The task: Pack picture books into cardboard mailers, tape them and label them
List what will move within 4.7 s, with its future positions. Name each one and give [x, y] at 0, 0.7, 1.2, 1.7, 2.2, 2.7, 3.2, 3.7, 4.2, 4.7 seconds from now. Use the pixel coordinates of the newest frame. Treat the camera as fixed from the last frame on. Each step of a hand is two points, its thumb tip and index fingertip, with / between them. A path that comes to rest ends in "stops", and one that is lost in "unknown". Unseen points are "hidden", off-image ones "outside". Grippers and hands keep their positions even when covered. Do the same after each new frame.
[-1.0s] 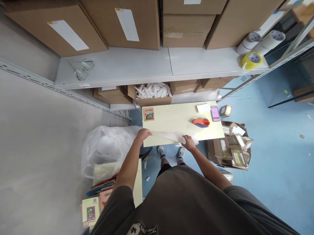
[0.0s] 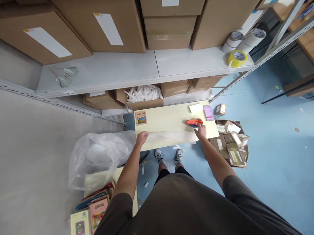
white foam wrap sheet: [170, 137] [171, 135] [164, 130] [161, 131] [162, 132] [162, 132] [164, 133] stops
small orange picture book: [141, 118] [141, 118] [141, 118] [141, 118] [141, 118] [141, 118] [141, 118] [141, 118] [136, 121] [147, 136]
left hand: [148, 134]/[149, 134] [155, 135]/[154, 130] [147, 137]/[144, 135] [126, 140]/[127, 139] [138, 143]/[139, 143] [141, 142]/[134, 140] [154, 145]/[150, 136] [139, 123]/[137, 119] [133, 125]/[134, 123] [142, 141]/[142, 138]
right hand: [195, 129]/[196, 124] [176, 139]/[174, 135] [175, 135]/[173, 131] [173, 139]/[171, 133] [173, 139]/[171, 133] [172, 140]/[169, 133] [176, 138]/[178, 130] [151, 123]/[152, 117] [141, 126]/[141, 120] [151, 136]/[152, 134]

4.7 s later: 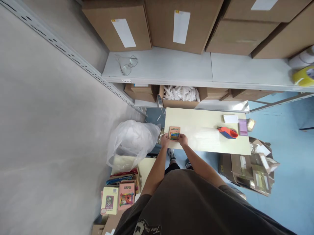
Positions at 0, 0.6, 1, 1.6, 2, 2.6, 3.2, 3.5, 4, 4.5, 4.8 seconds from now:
white foam wrap sheet: [192, 138] [191, 138] [191, 139] [190, 137] [190, 135] [196, 133] [191, 134] [188, 134] [195, 136] [193, 133] [181, 125]
small orange picture book: [174, 133] [174, 133] [177, 133] [181, 134] [181, 132] [191, 132] [187, 133] [186, 132] [194, 132] [193, 132] [181, 124]
left hand: [169, 137]/[168, 134] [170, 136]/[169, 137] [177, 137]/[177, 134] [179, 138]/[176, 133] [180, 138]/[179, 137] [195, 137]/[192, 135] [184, 136]/[184, 136] [186, 135]/[185, 132] [193, 137]/[194, 134] [190, 134]/[188, 132] [176, 126]/[174, 124]
right hand: [179, 135]/[178, 133] [175, 143]/[175, 135] [178, 136]/[176, 135] [188, 137]/[187, 134] unknown

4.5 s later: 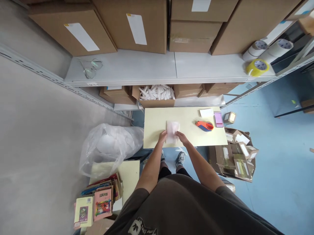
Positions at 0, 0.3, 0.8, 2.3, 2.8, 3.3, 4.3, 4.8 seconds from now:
white foam wrap sheet: [172, 131] [160, 125] [150, 117] [152, 119] stops
small orange picture book: [172, 130] [160, 124] [148, 116] hidden hidden hidden hidden hidden
brown cardboard mailer box: hidden hidden hidden outside outside outside [138, 188] [164, 139]
left hand: [169, 132]/[168, 131] [155, 126]/[154, 124] [142, 118]/[144, 116] outside outside outside [130, 228]/[121, 212] [147, 158]/[145, 148]
right hand: [174, 133]/[174, 132] [163, 125]/[162, 124] [154, 118]/[155, 117] unknown

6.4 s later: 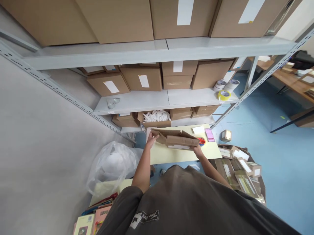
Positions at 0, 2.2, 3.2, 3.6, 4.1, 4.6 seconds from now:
left hand: [160, 135]/[156, 130] [169, 144]/[162, 136] [166, 150]/[168, 147] [165, 154]/[167, 152] [166, 152]/[165, 148] [166, 151]/[164, 141]
right hand: [190, 147]/[188, 142] [186, 144]/[186, 143] [187, 147]/[186, 143] [188, 151]/[186, 149] [187, 150]/[190, 149] [188, 149]/[190, 143]

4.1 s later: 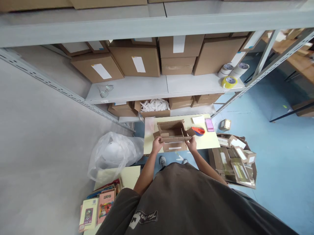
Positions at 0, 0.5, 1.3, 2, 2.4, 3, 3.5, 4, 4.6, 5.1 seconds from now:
orange and blue tape dispenser: [198, 131] [198, 131] [198, 131] [198, 131] [198, 131] [197, 128] [197, 129] [196, 127] [180, 133] [179, 133]
left hand: [164, 142]/[163, 138] [164, 141]/[162, 131] [164, 139]/[162, 134] [165, 133]/[165, 128] [163, 132]/[160, 127] [164, 130]/[161, 126] [165, 130]/[163, 126] [166, 130]/[165, 126] [166, 132]/[165, 127] [168, 130]/[169, 133]
right hand: [186, 140]/[189, 139] [187, 140]/[189, 133] [183, 139]/[184, 136] [183, 137]/[183, 132] [183, 137]/[185, 131] [198, 130]/[199, 124] [196, 134]/[196, 131] [196, 132]/[196, 128] [179, 134]/[183, 134] [178, 134]/[184, 134]

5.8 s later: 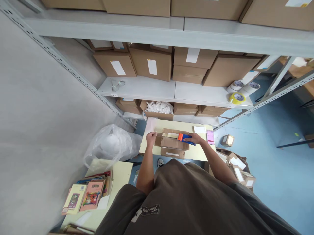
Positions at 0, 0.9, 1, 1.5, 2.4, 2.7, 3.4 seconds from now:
orange and blue tape dispenser: [185, 138] [184, 139] [184, 138] [207, 143] [207, 147] [205, 145] [201, 146]
left hand: [156, 133]/[157, 136] [163, 133]/[162, 134] [166, 133]/[165, 135] stops
right hand: [184, 141]/[190, 141] [181, 140]/[187, 140] [181, 140]/[186, 139] [203, 145]/[209, 144] [205, 147]/[211, 148] [201, 146]/[207, 146] [199, 147]/[200, 147]

